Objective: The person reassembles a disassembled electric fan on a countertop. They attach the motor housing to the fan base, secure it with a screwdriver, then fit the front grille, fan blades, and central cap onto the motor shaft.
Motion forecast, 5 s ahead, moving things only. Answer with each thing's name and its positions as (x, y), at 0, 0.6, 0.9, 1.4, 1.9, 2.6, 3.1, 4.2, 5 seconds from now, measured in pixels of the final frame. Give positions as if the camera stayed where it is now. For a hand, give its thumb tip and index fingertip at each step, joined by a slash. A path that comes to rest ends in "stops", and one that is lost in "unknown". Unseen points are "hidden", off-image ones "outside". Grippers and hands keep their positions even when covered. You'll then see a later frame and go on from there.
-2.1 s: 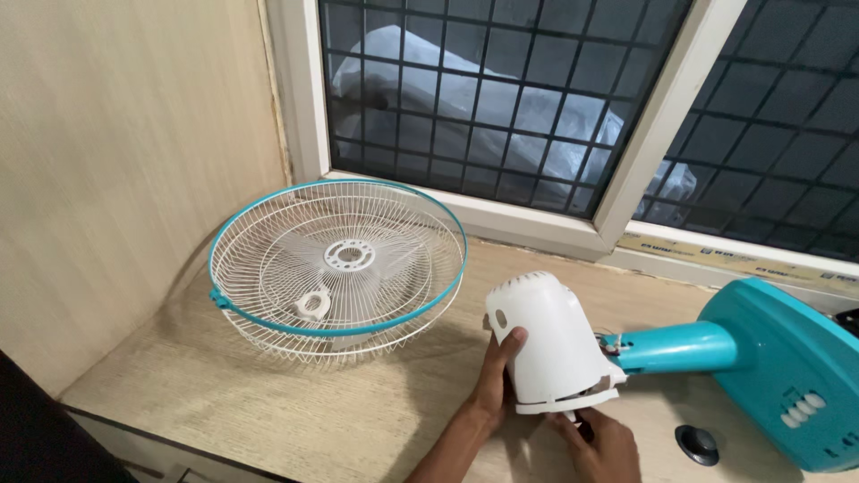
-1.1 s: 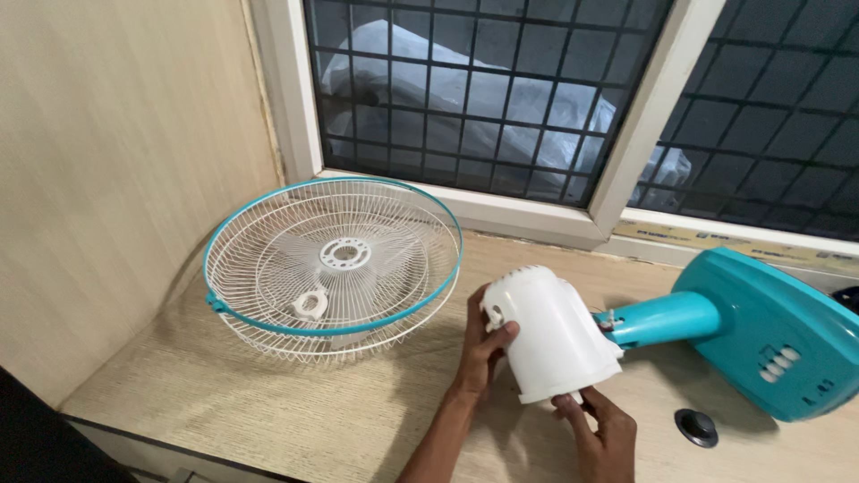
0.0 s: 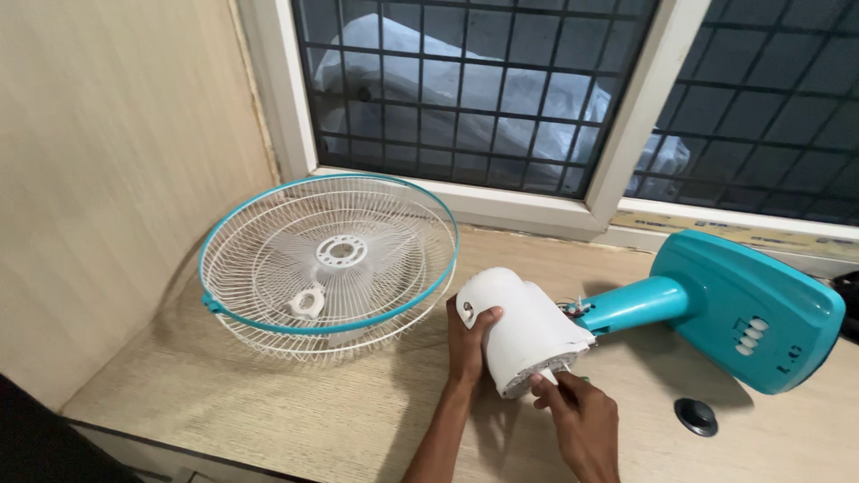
white motor housing: (521, 329) (519, 328) (526, 329) (526, 328) (524, 331) (522, 327) (516, 324) (512, 310) (504, 309)
teal fan base with neck: (718, 306) (696, 283) (708, 287) (715, 288) (716, 295) (710, 292) (698, 286) (697, 281) (691, 282)
left hand: (497, 307)/(472, 287) (491, 320)/(460, 280) (536, 346)/(530, 307) (564, 349)/(566, 322) (482, 293)/(473, 274) (480, 299)/(475, 290) (482, 310)/(465, 287) (475, 311)/(511, 310) (485, 315)/(509, 317)
right hand: (537, 376)/(541, 387) (533, 359)/(539, 380) (538, 364)/(542, 382) (531, 373)/(549, 374) (528, 375)/(550, 376) (537, 377)/(547, 376) (536, 381)/(547, 384) (525, 346)/(539, 363) (552, 343)/(541, 329)

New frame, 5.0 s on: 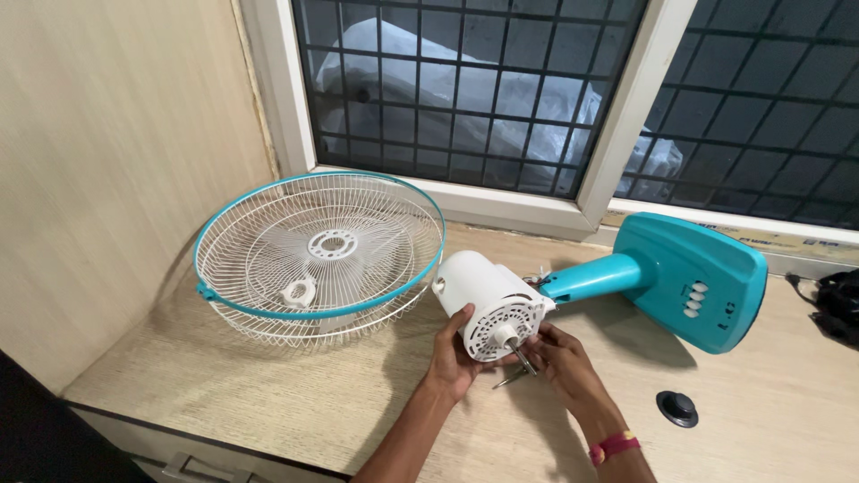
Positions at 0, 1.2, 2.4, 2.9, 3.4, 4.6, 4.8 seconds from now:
white motor housing: (489, 303) (490, 303) (494, 302) (492, 304) (504, 288) (515, 295) (514, 296)
teal fan base with neck: (666, 276) (674, 279) (677, 282) (675, 287) (686, 285) (685, 280) (685, 277)
left hand: (467, 308)/(493, 311) (467, 315)/(493, 315) (475, 312)/(487, 306) (448, 300)/(474, 299) (513, 350)/(462, 281) (495, 315)/(454, 262) (494, 320)/(449, 266)
right hand: (535, 337)/(526, 323) (514, 327)/(514, 366) (501, 347)/(503, 372) (495, 351)/(495, 376) (520, 331)/(510, 355) (547, 337)/(537, 362) (546, 336)/(537, 360)

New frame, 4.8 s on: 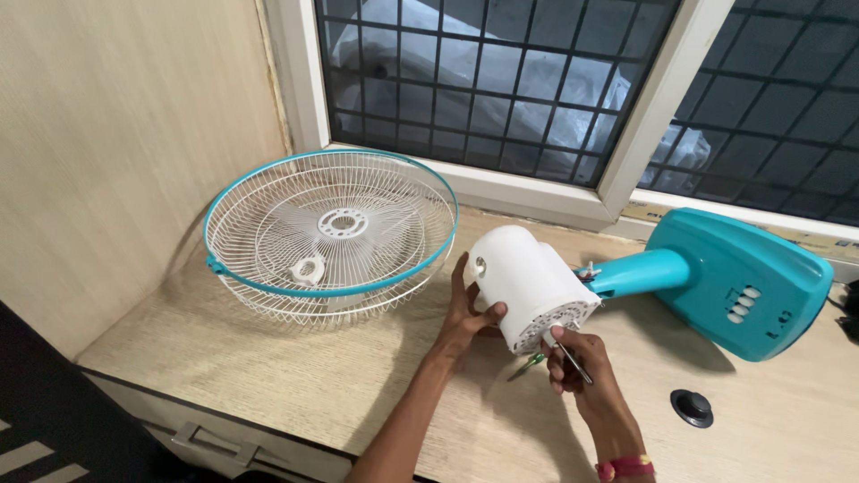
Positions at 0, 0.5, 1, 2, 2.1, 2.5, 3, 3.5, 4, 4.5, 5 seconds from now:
white motor housing: (529, 287) (531, 288) (534, 293) (512, 289) (510, 286) (513, 279) (508, 281) (504, 282) (506, 280) (504, 286) (497, 294)
teal fan base with neck: (710, 276) (720, 287) (712, 277) (699, 280) (697, 274) (698, 277) (695, 279) (695, 277) (695, 273) (697, 279) (688, 283)
left hand: (508, 310)/(463, 253) (506, 303)/(473, 253) (511, 351)/(474, 248) (494, 311)/(449, 260) (497, 316)/(447, 258) (495, 321)/(450, 257) (506, 321)/(448, 259) (500, 313)/(452, 259) (498, 315)/(450, 259) (498, 291)/(453, 254) (486, 286)/(446, 271)
right hand: (559, 329)/(549, 353) (546, 329)/(539, 356) (562, 336)/(565, 365) (544, 313)/(525, 356) (554, 315)/(521, 339) (552, 322)/(513, 339) (540, 329)/(520, 346) (535, 326)/(528, 313) (552, 322)/(546, 310) (549, 330)/(542, 317) (542, 338)/(554, 321)

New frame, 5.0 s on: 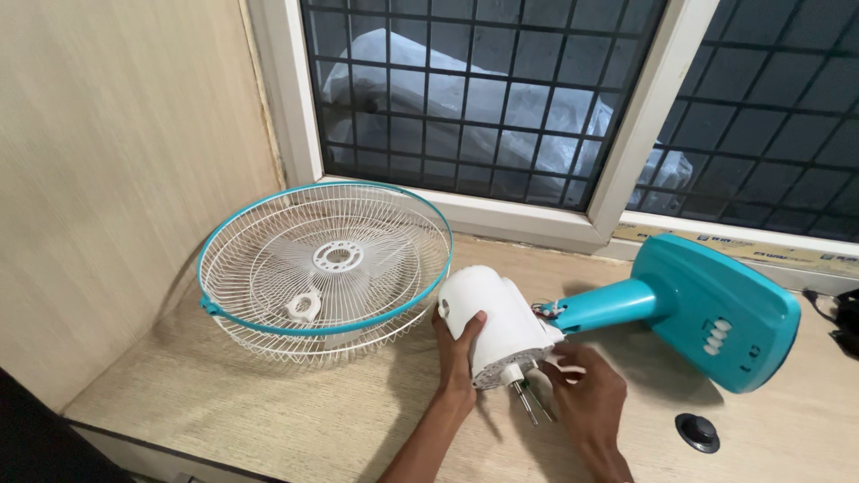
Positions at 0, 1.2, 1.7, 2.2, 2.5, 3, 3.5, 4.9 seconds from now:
white motor housing: (495, 323) (498, 313) (496, 309) (502, 315) (518, 306) (479, 327) (481, 321) (475, 316)
teal fan base with neck: (686, 306) (664, 258) (629, 235) (621, 231) (625, 229) (704, 326) (718, 347) (712, 340)
left hand: (484, 316)/(442, 301) (498, 332)/(452, 306) (470, 311)/(453, 326) (502, 336)/(447, 320) (544, 339)/(501, 275) (485, 345)/(460, 272) (524, 341)/(465, 284) (476, 303)/(450, 275)
right hand: (544, 367)/(555, 349) (544, 322)/(530, 273) (526, 270)/(513, 252) (525, 237)/(491, 244) (552, 283)/(531, 265) (519, 333)/(520, 299) (523, 323)/(515, 303) (508, 342)/(512, 303)

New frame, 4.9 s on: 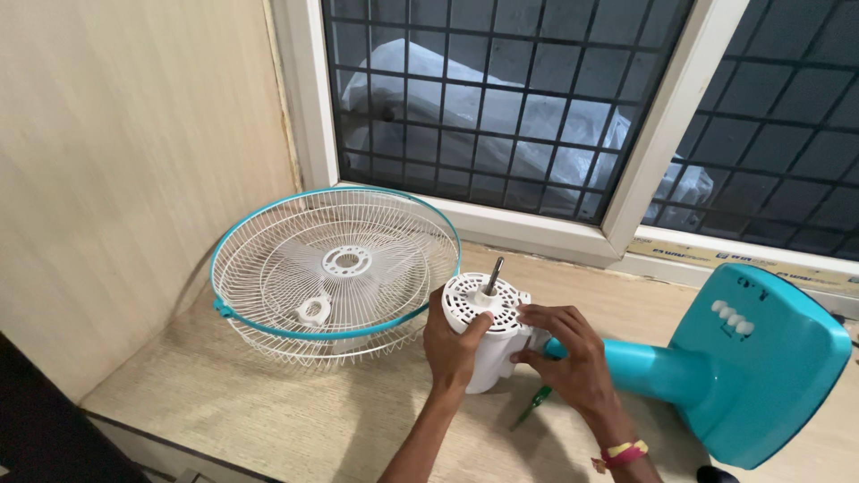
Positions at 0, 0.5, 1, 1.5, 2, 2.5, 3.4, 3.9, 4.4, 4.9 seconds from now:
teal fan base with neck: (732, 368) (739, 372) (743, 368) (740, 371) (731, 373) (731, 370) (691, 341) (699, 348) (708, 350) (703, 344)
left hand: (486, 317)/(461, 287) (481, 307)/(465, 286) (463, 311)/(462, 285) (434, 305)/(461, 289) (445, 312)/(465, 297) (452, 308)/(466, 304) (453, 294)/(461, 300) (464, 315)/(471, 293) (466, 324)/(473, 293) (454, 322)/(459, 290)
right hand: (517, 358)/(523, 318) (515, 347)/(525, 322) (518, 346)/(529, 312) (530, 313)/(524, 301) (531, 317)/(521, 318) (533, 300)/(525, 310) (470, 285)/(466, 294) (485, 328)/(498, 270) (474, 335)/(487, 281) (491, 319)/(500, 274)

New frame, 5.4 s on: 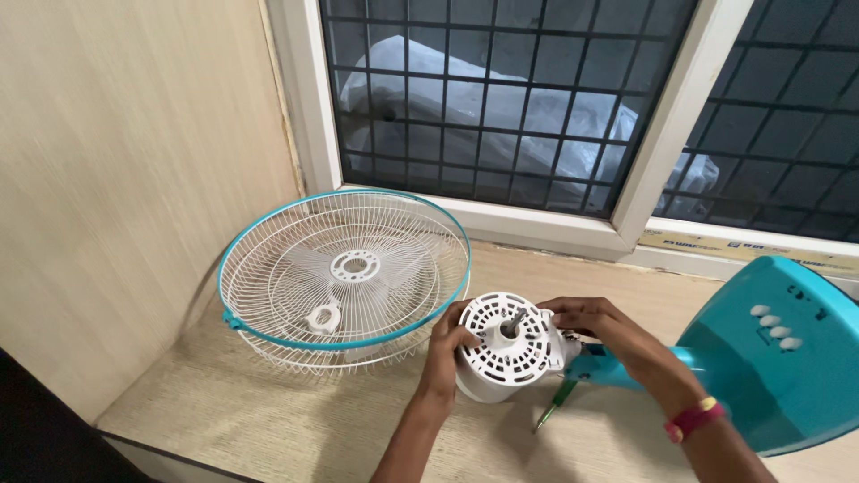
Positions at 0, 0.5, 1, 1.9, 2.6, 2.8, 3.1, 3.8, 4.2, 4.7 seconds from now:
white motor housing: (505, 346) (512, 353) (515, 351) (512, 330) (515, 337) (516, 356) (519, 370) stops
teal fan base with neck: (752, 358) (753, 358) (766, 361) (760, 361) (764, 364) (771, 374) (792, 386) (805, 410) (786, 405) (759, 364)
left hand: (473, 342)/(481, 305) (496, 307)/(502, 309) (493, 311)/(499, 311) (504, 287)/(503, 294) (494, 279)/(502, 311) (475, 294)/(505, 310) (480, 332)/(509, 322) (538, 399)/(515, 330) (532, 401)/(518, 335) (528, 404)/(517, 339)
right hand: (556, 321)/(537, 315) (552, 326)/(531, 321) (562, 375)/(535, 320) (554, 352)/(545, 307) (527, 400)/(540, 300) (538, 396)/(541, 321) (541, 418)/(542, 340) (592, 391)/(586, 325) (661, 382)/(642, 337) (669, 372)/(624, 324)

